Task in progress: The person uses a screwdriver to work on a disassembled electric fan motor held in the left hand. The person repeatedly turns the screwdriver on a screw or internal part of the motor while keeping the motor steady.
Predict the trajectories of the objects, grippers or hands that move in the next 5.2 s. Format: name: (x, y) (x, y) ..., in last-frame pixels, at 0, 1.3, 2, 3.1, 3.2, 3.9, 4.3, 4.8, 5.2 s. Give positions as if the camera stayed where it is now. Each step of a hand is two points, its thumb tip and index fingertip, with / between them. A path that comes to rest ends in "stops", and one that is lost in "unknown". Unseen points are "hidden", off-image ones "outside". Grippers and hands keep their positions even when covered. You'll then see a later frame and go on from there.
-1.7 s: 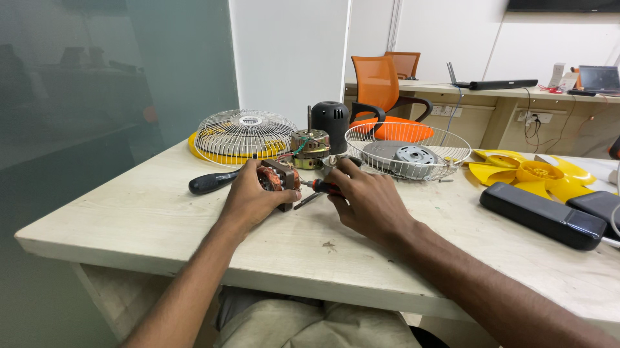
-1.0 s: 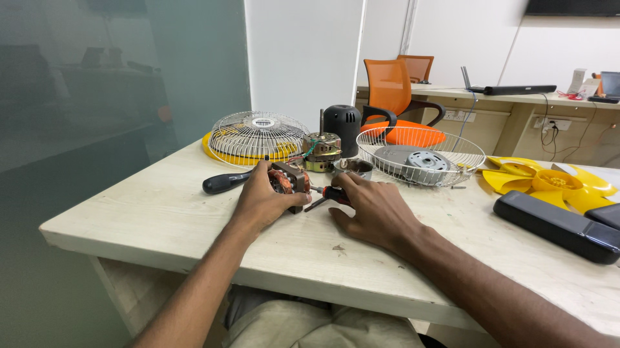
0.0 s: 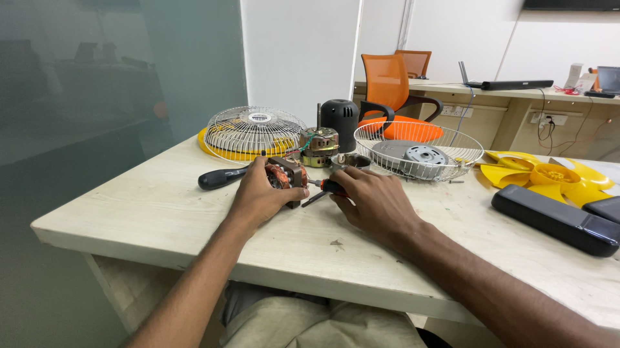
left hand: (307, 196)/(281, 166) (306, 196)/(280, 166) (307, 195)/(280, 167) (306, 196)/(283, 168) (306, 197)/(284, 169) (299, 194)/(276, 173) (304, 190)/(272, 165) (287, 156)/(279, 178) (291, 157)/(268, 167)
right hand: (334, 197)/(338, 186) (329, 199)/(335, 178) (338, 204)/(339, 176) (335, 202)/(337, 194) (333, 202)/(340, 200) (337, 199)/(337, 197) (338, 200)/(338, 187) (339, 195)/(338, 182) (336, 201)/(336, 188)

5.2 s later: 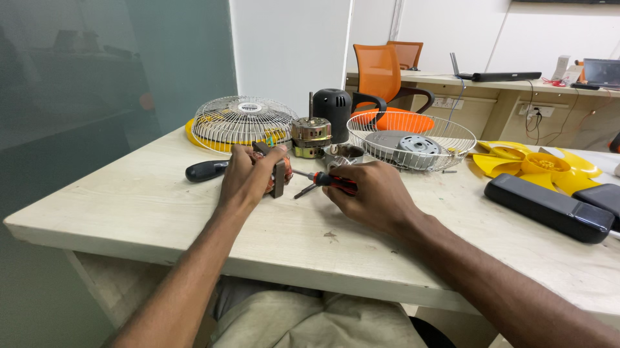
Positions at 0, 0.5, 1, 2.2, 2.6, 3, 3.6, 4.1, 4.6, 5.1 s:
red and black screwdriver: (324, 179) (322, 179) (323, 179) (322, 184) (323, 182) (327, 186) (329, 181) (330, 179) (329, 183) (335, 185)
left hand: (283, 148)/(259, 159) (296, 168)/(269, 156) (292, 185)/(276, 159) (297, 187)/(283, 162) (302, 186)/(282, 149) (301, 185)/(282, 160) stops
right hand: (329, 192)/(329, 180) (327, 191)/(330, 183) (324, 193)/(331, 187) (326, 195)/(335, 191) (327, 185)/(335, 197) (331, 200)/(330, 184) (344, 182)/(339, 179) (333, 186)/(336, 179) (334, 193)/(339, 183) (342, 194)/(344, 185)

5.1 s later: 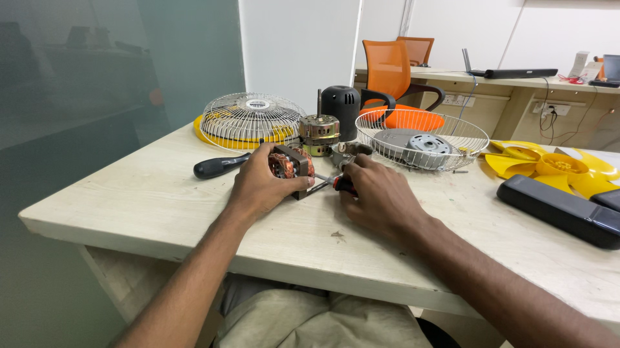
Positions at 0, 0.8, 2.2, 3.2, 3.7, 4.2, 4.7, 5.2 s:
copper-wound motor stator: (293, 169) (283, 166) (278, 167) stops
red and black screwdriver: (342, 184) (335, 175) (331, 172) (331, 167) (332, 164) stops
left hand: (312, 184)/(287, 157) (305, 177)/(271, 149) (301, 179)/(265, 148) stops
right hand: (349, 193)/(352, 183) (343, 188)/(347, 169) (344, 185)/(348, 158) (344, 173)/(353, 165) (345, 169)/(352, 160) (346, 171)/(352, 154) (347, 161)/(352, 158) (350, 167)/(357, 162)

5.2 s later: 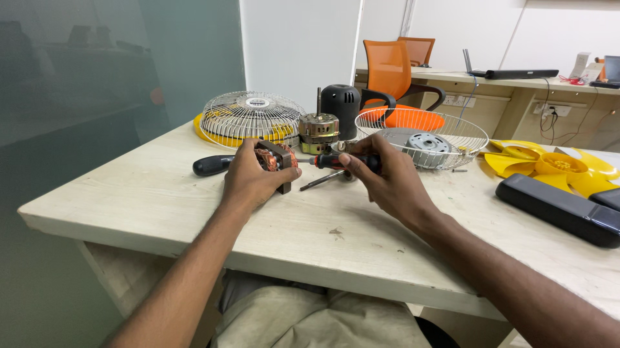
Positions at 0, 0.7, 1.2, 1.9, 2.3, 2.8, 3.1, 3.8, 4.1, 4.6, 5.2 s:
copper-wound motor stator: (277, 163) (276, 163) (275, 163) (273, 163) (274, 163) (273, 162) (273, 162) (272, 163) (271, 163) (262, 164) (259, 164)
red and black screwdriver: (329, 160) (329, 160) (328, 158) (328, 161) (328, 159) (326, 158) (325, 158) (325, 156) (326, 156) (320, 159) (316, 160)
left hand: (300, 175)/(264, 147) (300, 175)/(262, 148) (298, 174)/(262, 148) (297, 175)/(260, 147) (297, 174)/(261, 147) (296, 174)/(262, 146) (296, 174)/(261, 145) (296, 174)/(261, 148) (294, 174)/(262, 148) (286, 174)/(257, 151) (283, 174)/(254, 150)
right hand: (349, 166)/(357, 161) (343, 165)/(352, 153) (343, 158)/(349, 151) (340, 166)/(346, 148) (342, 165)/(351, 154) (344, 165)/(353, 154) (343, 165)/(352, 154) (344, 161)/(345, 150) (340, 163)/(342, 150) (333, 171)/(337, 151) (330, 175)/(333, 154)

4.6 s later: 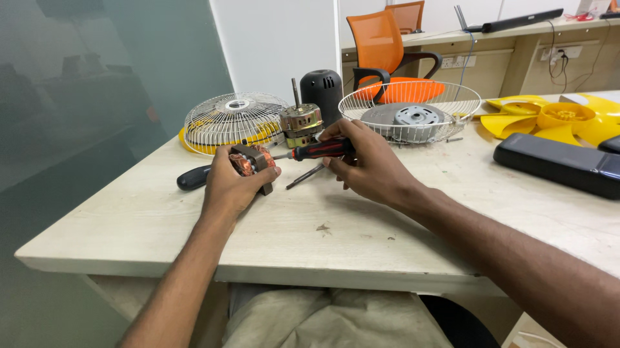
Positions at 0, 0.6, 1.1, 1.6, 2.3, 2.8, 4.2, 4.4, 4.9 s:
copper-wound motor stator: (254, 166) (251, 166) (248, 168) (250, 167) (251, 168) (252, 167) (267, 165) stops
red and black screwdriver: (308, 152) (305, 154) (303, 156) (304, 157) (304, 161) (304, 164) (321, 166) (321, 169) (320, 176)
left hand: (279, 173)/(247, 153) (276, 173)/(244, 153) (275, 175)/(243, 155) (275, 173)/(242, 155) (276, 176)/(245, 158) (278, 178)/(246, 157) (292, 175)/(262, 151) (293, 175)/(268, 152) (295, 174)/(270, 152)
right hand: (323, 162)/(325, 141) (322, 166)/(322, 145) (320, 167)/(320, 146) (316, 165)/(323, 148) (321, 176)/(325, 149) (318, 167)/(328, 156) (330, 178)/(340, 168) (326, 182)/(340, 175) (321, 187)/(338, 185)

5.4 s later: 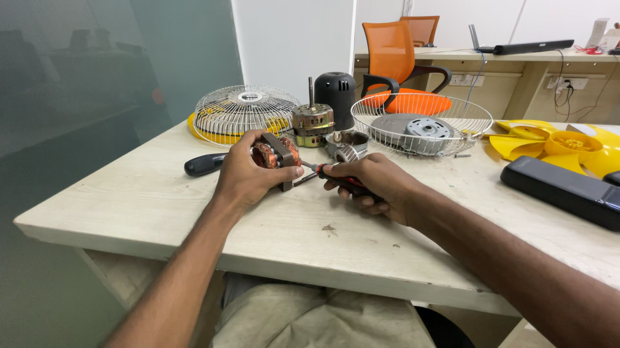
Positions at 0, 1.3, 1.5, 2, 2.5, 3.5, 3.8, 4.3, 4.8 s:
red and black screwdriver: (329, 173) (336, 169) (336, 174) (337, 172) (336, 167) (331, 172) (331, 167) (329, 169) (348, 141)
left hand: (302, 173)/(277, 140) (300, 165)/(282, 152) (301, 166)/(284, 148) (301, 165)/(285, 147) (304, 178)/(283, 145) (302, 177)/(274, 145) (303, 176)/(272, 143) (301, 176)/(277, 144) (295, 167)/(260, 137)
right hand: (326, 171)/(331, 189) (339, 176)/(339, 166) (336, 187)/(337, 174) (343, 180)/(346, 175) (338, 170)/(344, 168) (334, 183)/(338, 171) (332, 169)/(342, 169) (333, 174)/(343, 176) (353, 143)/(361, 145)

